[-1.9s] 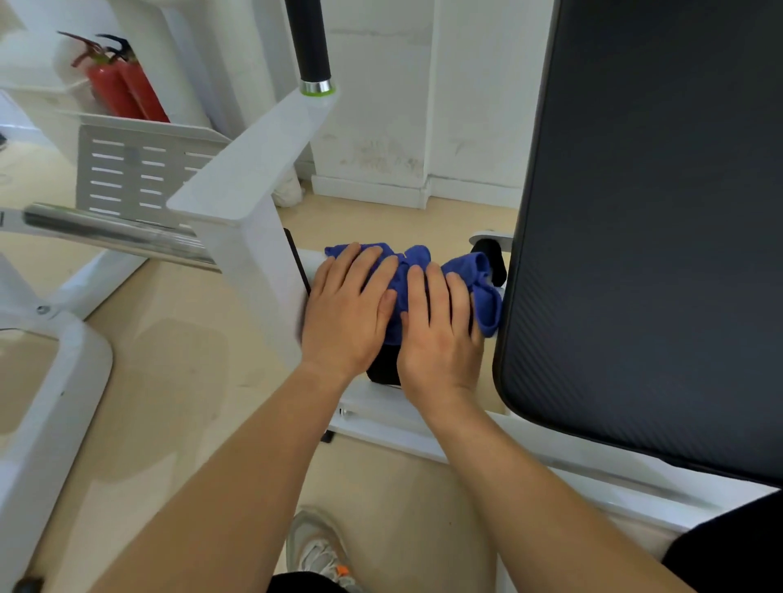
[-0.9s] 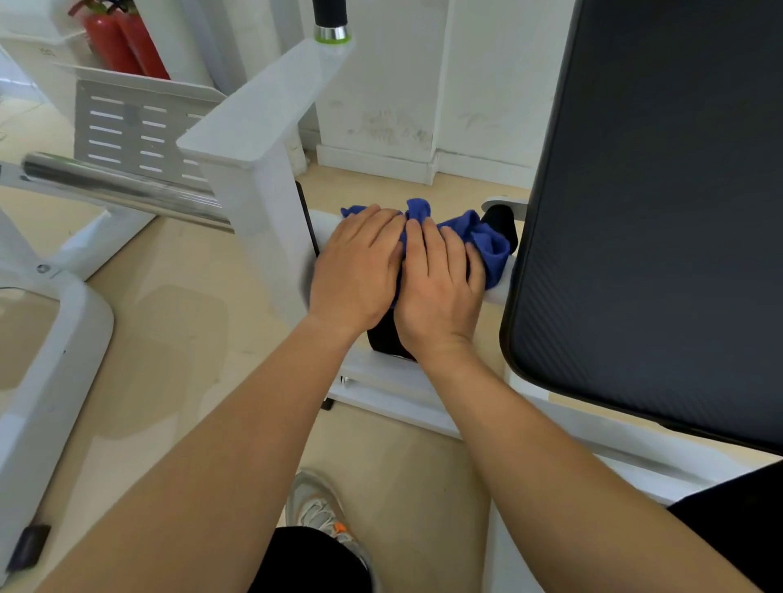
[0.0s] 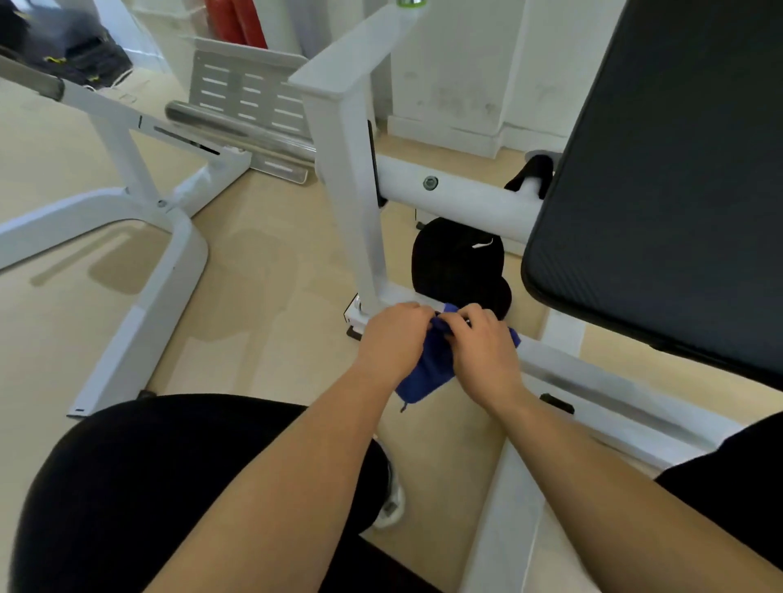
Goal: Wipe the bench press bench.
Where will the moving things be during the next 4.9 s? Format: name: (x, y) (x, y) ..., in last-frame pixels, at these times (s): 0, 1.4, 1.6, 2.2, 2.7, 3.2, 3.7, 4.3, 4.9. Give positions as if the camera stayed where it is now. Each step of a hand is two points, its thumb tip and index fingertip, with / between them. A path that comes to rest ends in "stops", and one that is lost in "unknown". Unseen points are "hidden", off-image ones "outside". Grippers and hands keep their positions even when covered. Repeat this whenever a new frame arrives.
blue cleaning cloth: (438, 352) (476, 322) (436, 307) (437, 307) (462, 318) (470, 321) (565, 368) (540, 350) (637, 392)
left hand: (421, 316)/(425, 320) (455, 333)/(460, 321) (415, 323)/(419, 300) (417, 327)/(419, 302) (450, 337)/(451, 309) (454, 338)/(456, 311) (539, 382)/(550, 351) (524, 367)/(525, 335) (608, 399)/(616, 371)
right hand: (451, 334)/(442, 315) (482, 357)/(489, 324) (431, 337)/(440, 302) (432, 345)/(441, 308) (462, 369)/(468, 319) (468, 368)/(476, 321) (556, 402)/(588, 370) (538, 373)/(547, 346) (638, 405)/(651, 379)

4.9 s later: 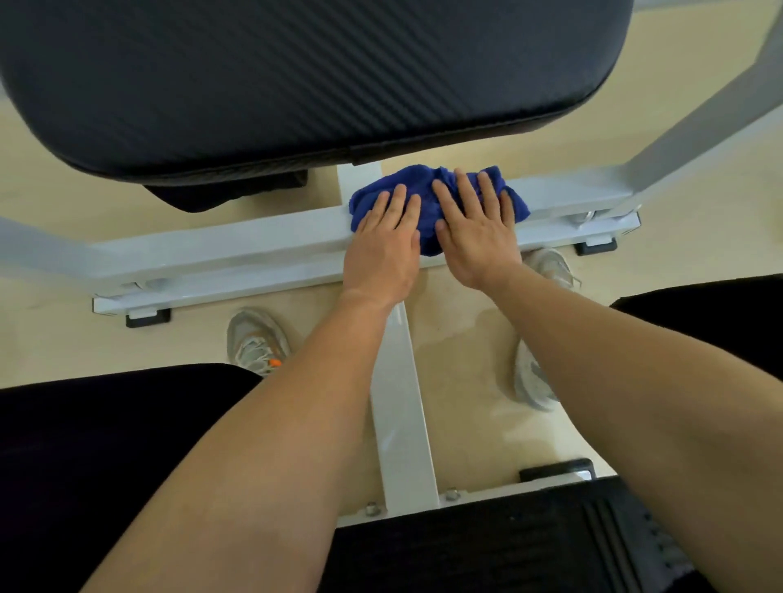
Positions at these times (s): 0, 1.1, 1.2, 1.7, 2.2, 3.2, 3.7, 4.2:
blue cleaning cloth: (436, 205) (556, 187) (524, 191) (560, 186) (573, 188) outside outside outside
left hand: (412, 232)/(408, 194) (525, 213)/(537, 178) (491, 220)/(501, 183) (524, 216)/(543, 175) (554, 211)/(560, 209) outside outside outside
right hand: (441, 220)/(444, 181) (565, 205)/(567, 172) (534, 211)/(534, 177) (577, 207)/(577, 171) (622, 208)/(594, 184) outside outside outside

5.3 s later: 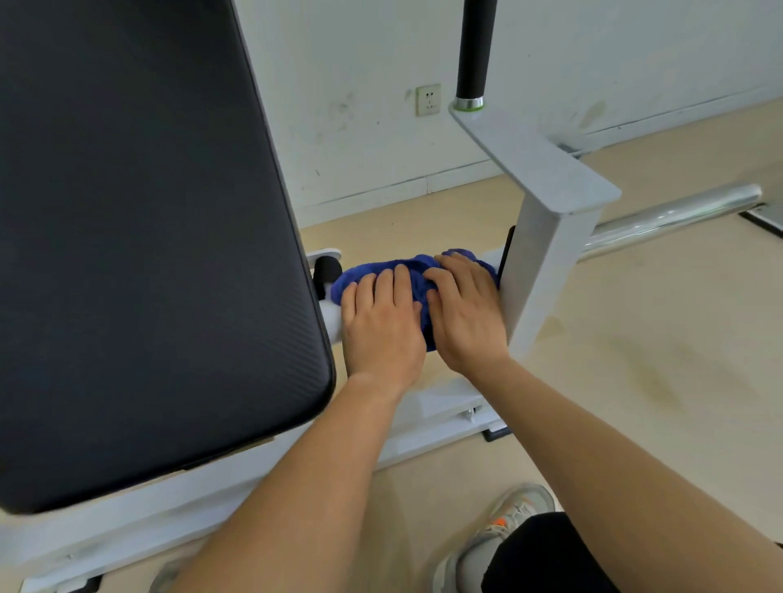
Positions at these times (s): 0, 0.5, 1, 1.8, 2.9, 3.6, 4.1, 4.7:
blue cleaning cloth: (418, 286) (421, 287) (416, 286) (419, 284) (563, 223) (527, 200) (555, 236) (498, 182)
left hand: (409, 300)/(392, 275) (403, 321)/(405, 275) (395, 296)/(395, 284) (401, 289)/(405, 293) (536, 171)/(532, 159) (518, 121)/(528, 121) (542, 175)/(543, 139) (484, 116)/(487, 118)
right hand: (436, 289)/(433, 278) (436, 294)/(436, 276) (423, 253)/(427, 267) (435, 290)/(433, 278) (584, 159)/(592, 171) (532, 133)/(506, 127) (569, 168)/(546, 135) (506, 115)/(505, 104)

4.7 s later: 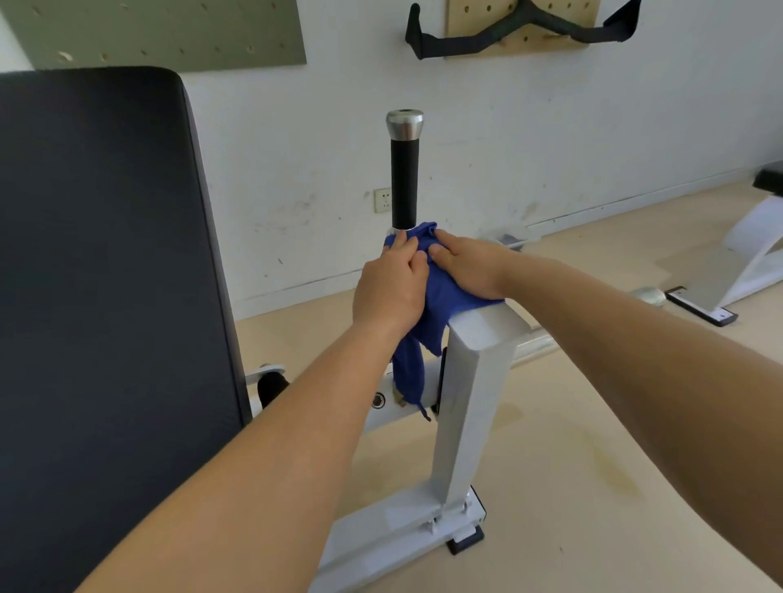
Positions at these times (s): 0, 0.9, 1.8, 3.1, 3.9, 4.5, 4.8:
blue cleaning cloth: (433, 301) (432, 299) (513, 411) (489, 371) (473, 371) (473, 380) (462, 410)
left hand: (414, 250)/(419, 246) (417, 245)/(428, 238) (489, 388)/(493, 361) (469, 360)/(462, 335) (474, 369)/(446, 326) (478, 375)/(440, 335) (464, 411)/(432, 375)
right hand: (435, 246)/(436, 232) (435, 241)/(434, 240) (530, 374)/(524, 349) (520, 336)/(506, 322) (510, 361)/(498, 371) (494, 383)/(487, 383) (491, 419)/(490, 430)

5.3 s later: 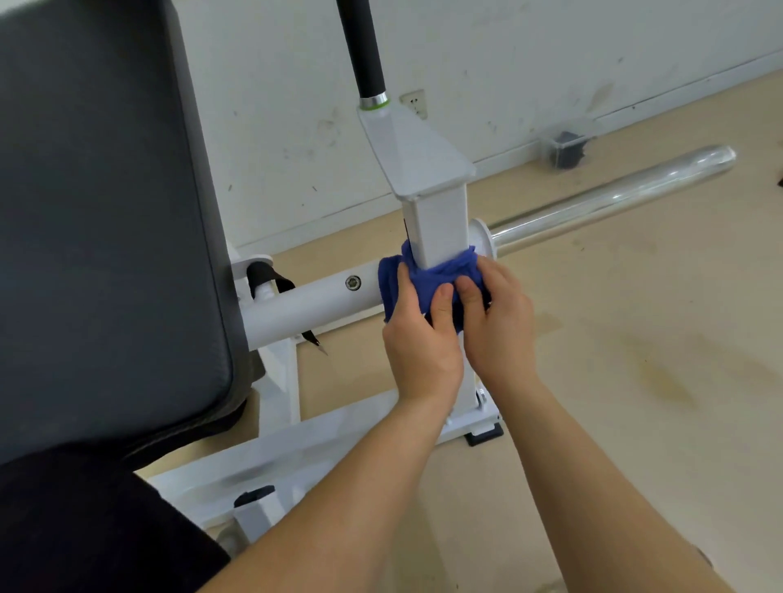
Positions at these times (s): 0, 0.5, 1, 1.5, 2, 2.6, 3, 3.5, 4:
blue cleaning cloth: (433, 281) (431, 299) (429, 286) (440, 331) (437, 324) (449, 348) (449, 340) (454, 390) (447, 374)
left hand: (439, 284)/(407, 256) (443, 298)/(411, 263) (433, 295)/(404, 265) (445, 340)/(440, 358) (442, 333)/(426, 299) (447, 346)/(427, 316) (439, 344)/(423, 313) (448, 389)/(436, 357) (448, 374)/(440, 344)
right hand: (468, 279)/(458, 265) (468, 302)/(449, 293) (459, 269)/(452, 290) (471, 327)/(457, 339) (468, 315)/(449, 315) (474, 340)/(460, 319) (479, 325)/(467, 297) (481, 384)/(467, 363) (479, 361)/(467, 338)

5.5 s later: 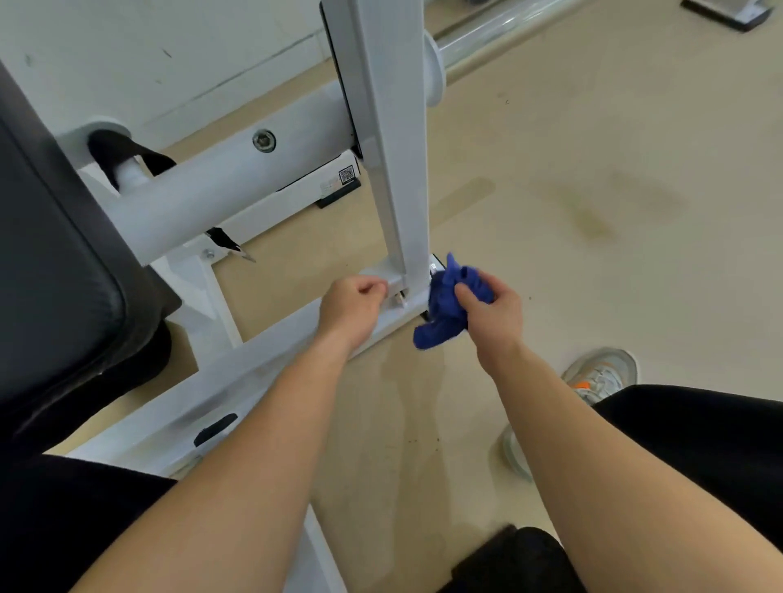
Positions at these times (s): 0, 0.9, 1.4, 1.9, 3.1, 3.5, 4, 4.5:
blue cleaning cloth: (449, 303) (422, 264) (418, 286) (415, 269) (326, 336) (318, 352) (210, 406) (193, 418)
left hand: (380, 283)/(392, 287) (344, 278)/(337, 259) (341, 278)/(337, 264) (324, 278)/(339, 285) (252, 367)/(261, 365) (194, 488)/(203, 489) (157, 494)/(165, 483) (199, 430)/(174, 423)
right hand: (461, 291)/(459, 276) (431, 269)/(429, 230) (423, 291)/(431, 263) (410, 279)/(429, 256) (331, 333)/(330, 332) (315, 344)/(321, 340) (207, 415)/(214, 422) (204, 417)/(213, 433)

